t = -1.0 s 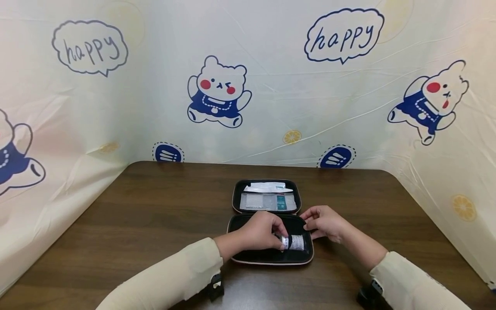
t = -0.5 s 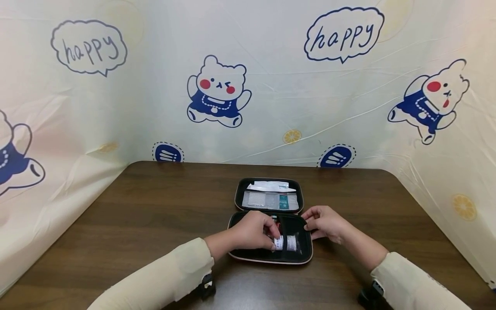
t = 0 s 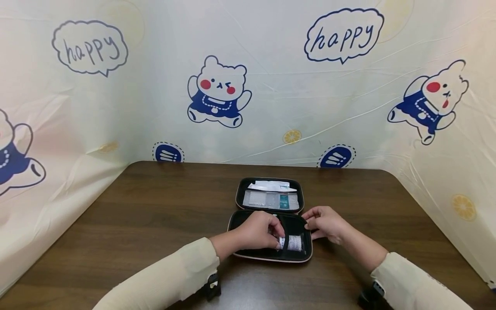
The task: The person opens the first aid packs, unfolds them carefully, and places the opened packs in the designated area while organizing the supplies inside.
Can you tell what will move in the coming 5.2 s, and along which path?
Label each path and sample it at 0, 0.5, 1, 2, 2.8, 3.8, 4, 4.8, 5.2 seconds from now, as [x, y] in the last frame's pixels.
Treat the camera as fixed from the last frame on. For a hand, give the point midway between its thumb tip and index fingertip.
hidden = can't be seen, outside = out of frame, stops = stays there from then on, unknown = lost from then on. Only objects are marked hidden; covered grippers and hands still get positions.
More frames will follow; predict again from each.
wrapped white bandage roll: [291, 243] [288, 236] stops
left hand: [274, 244] [268, 240] [258, 225] [269, 215] [271, 219] [268, 220] [270, 221] [271, 218] [271, 217]

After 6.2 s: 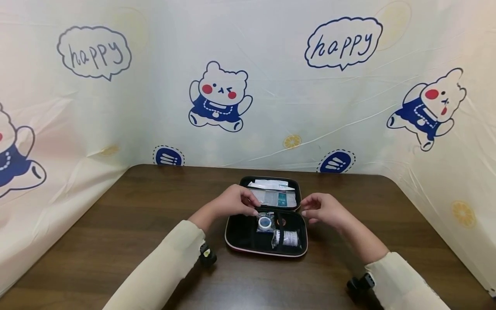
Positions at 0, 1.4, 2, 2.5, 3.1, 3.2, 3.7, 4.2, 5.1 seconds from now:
tape roll in clear wrapper: [265, 223] [265, 222] [265, 222] [264, 224] [262, 223] [261, 223] [261, 225] [262, 222] [268, 210]
left hand: [250, 211] [229, 216] stops
right hand: [295, 210] [264, 219] [260, 223] [259, 225] [257, 224] [256, 225] [255, 227] [257, 224] [264, 209]

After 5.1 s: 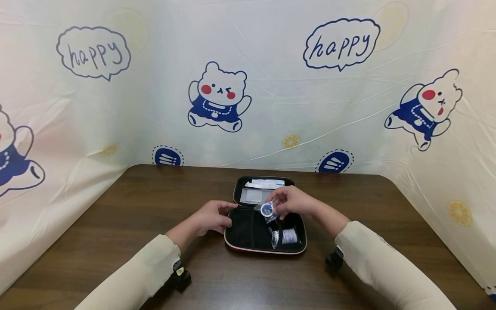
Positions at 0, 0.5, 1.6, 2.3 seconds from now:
tape roll in clear wrapper: [267, 210] [272, 213] [265, 220] [253, 220]
right hand: [263, 209] [268, 211] [261, 220] [255, 221]

